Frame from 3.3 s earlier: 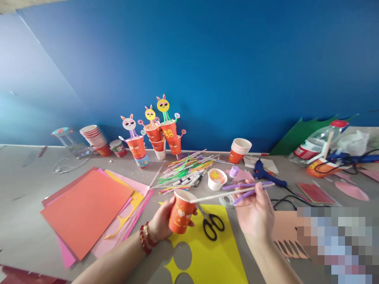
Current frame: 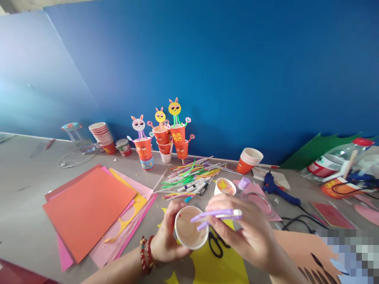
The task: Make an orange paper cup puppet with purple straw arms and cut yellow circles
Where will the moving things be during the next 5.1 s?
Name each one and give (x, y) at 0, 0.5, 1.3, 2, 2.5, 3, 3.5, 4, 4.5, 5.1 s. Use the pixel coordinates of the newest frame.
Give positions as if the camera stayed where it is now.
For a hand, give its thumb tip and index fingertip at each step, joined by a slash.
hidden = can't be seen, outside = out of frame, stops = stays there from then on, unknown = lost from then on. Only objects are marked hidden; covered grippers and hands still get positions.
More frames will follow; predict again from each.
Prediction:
orange paper cup: (191, 228) (187, 228) (185, 221) (190, 231) (190, 232) (189, 227) stops
purple and white straw bundle: (214, 216) (205, 216) (197, 217) (198, 214) (196, 214) (192, 208) (187, 207) (189, 210) stops
left hand: (193, 245)/(185, 207) (192, 252)/(184, 204) (193, 256)/(181, 202) (179, 242)/(186, 203) (179, 238)/(188, 203) (180, 241)/(184, 199) (184, 242)/(190, 201) (185, 241)/(187, 200) (184, 238)/(186, 200) (182, 236)/(187, 199)
right hand: (212, 218)/(206, 217) (203, 211)/(202, 216) (197, 212)/(196, 217) (196, 215)/(194, 214) (194, 219)/(191, 211) (197, 214)/(198, 217) (196, 209)/(193, 213) (197, 213)/(197, 220) (198, 219)/(195, 223) (199, 221)/(198, 223)

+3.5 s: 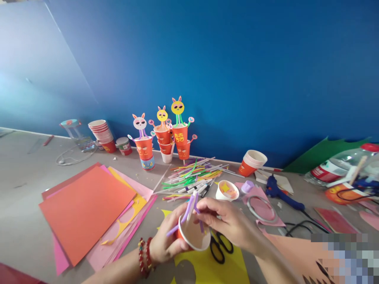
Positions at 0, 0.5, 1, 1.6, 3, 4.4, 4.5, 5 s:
orange paper cup: (193, 233) (194, 231) (192, 230) (191, 231) (190, 233) (187, 238) stops
left hand: (187, 249)/(192, 205) (187, 249)/(189, 204) (186, 245)/(188, 204) (184, 243)/(189, 203) (182, 225)/(192, 205) (184, 231)/(197, 223) (184, 231)/(196, 222) (181, 227)/(196, 223)
right hand: (199, 214)/(196, 218) (200, 219)/(200, 226) (201, 225)/(197, 228) (201, 227)/(200, 229) (198, 212)/(199, 207) (194, 209)/(197, 214) stops

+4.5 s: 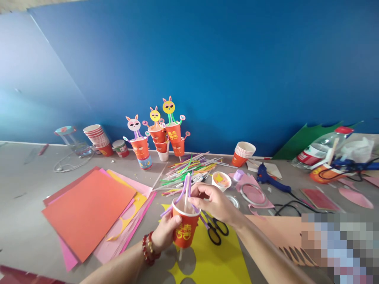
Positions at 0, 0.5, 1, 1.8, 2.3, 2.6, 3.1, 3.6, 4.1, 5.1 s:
orange paper cup: (185, 224) (185, 225) (184, 224) (185, 224) (188, 229) stops
left hand: (181, 217)/(192, 210) (178, 214)/(192, 211) (178, 217)/(192, 209) (179, 216)/(192, 210) (184, 225)/(195, 213) stops
right hand: (189, 198)/(192, 202) (190, 198)/(193, 203) (188, 198)/(193, 202) (188, 198)/(196, 202) (186, 199)/(190, 203) (185, 200)/(188, 204) (185, 206)/(187, 206) (184, 207)/(184, 206) (187, 209)/(187, 208) (184, 208)/(182, 203)

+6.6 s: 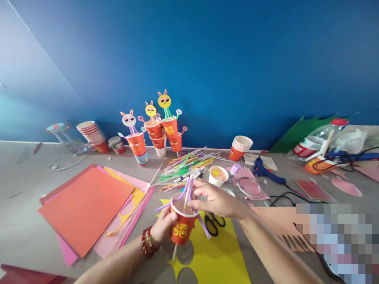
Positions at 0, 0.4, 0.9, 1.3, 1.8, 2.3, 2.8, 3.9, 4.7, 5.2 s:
orange paper cup: (183, 221) (179, 215) (182, 215) (184, 214) (186, 219) (185, 219) (186, 218) (195, 205) (197, 201) (197, 200)
purple and white straw bundle: (186, 197) (180, 192) (183, 193) (185, 194) (190, 199) (189, 200) (189, 198) (204, 187) (202, 187) (201, 185)
left hand: (177, 214)/(191, 208) (170, 206)/(187, 199) (174, 208)/(187, 191) (179, 212)/(189, 189) (181, 221)/(191, 192) (179, 220)/(192, 193) (180, 227)/(192, 191) (191, 227)/(186, 214) (201, 205)/(207, 206) (197, 204)/(200, 213)
right hand: (188, 204)/(194, 209) (198, 197)/(189, 193) (197, 215)/(190, 200) (198, 210)/(193, 200) (200, 218)/(199, 210) (201, 218)/(199, 211) (203, 215)/(200, 210) (215, 206)/(211, 202) (206, 206)/(207, 205) (225, 199)/(220, 189)

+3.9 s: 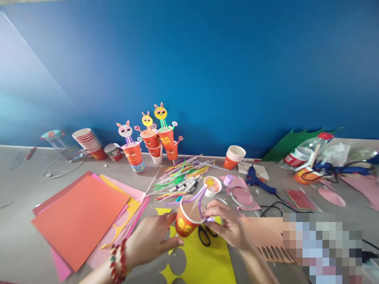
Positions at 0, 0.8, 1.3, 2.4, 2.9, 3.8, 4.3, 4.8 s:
orange paper cup: (188, 219) (189, 216) (189, 217) (189, 218) (186, 211) (191, 215) stops
blue hot glue gun: (258, 181) (258, 181) (258, 181) (271, 175) (275, 200) (236, 233) (238, 232) (238, 235)
left hand: (183, 242)/(179, 227) (194, 220)/(199, 222) (189, 221)/(191, 230) (190, 222)/(193, 231) (189, 220)/(191, 224) (194, 222)/(198, 225) stops
right hand: (206, 221)/(203, 217) (198, 221)/(199, 220) (216, 216)/(211, 205) (266, 174)/(266, 172) (260, 206)/(258, 208) (238, 243)/(239, 243) (238, 240)/(236, 241) (239, 244)/(236, 241)

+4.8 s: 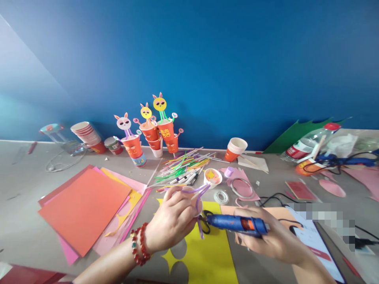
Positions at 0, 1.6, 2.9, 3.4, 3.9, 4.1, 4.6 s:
orange paper cup: (192, 206) (192, 207) (193, 210) (193, 212) stops
blue hot glue gun: (238, 225) (267, 208) (265, 180) stops
left hand: (193, 213)/(200, 214) (192, 211)/(195, 217) (194, 212)/(198, 218) stops
right hand: (238, 233)/(235, 230) (254, 213)/(255, 217) (206, 226)/(202, 214) (207, 224)/(199, 217) (205, 217)/(203, 218) (204, 216)/(204, 216) (203, 217)/(204, 215)

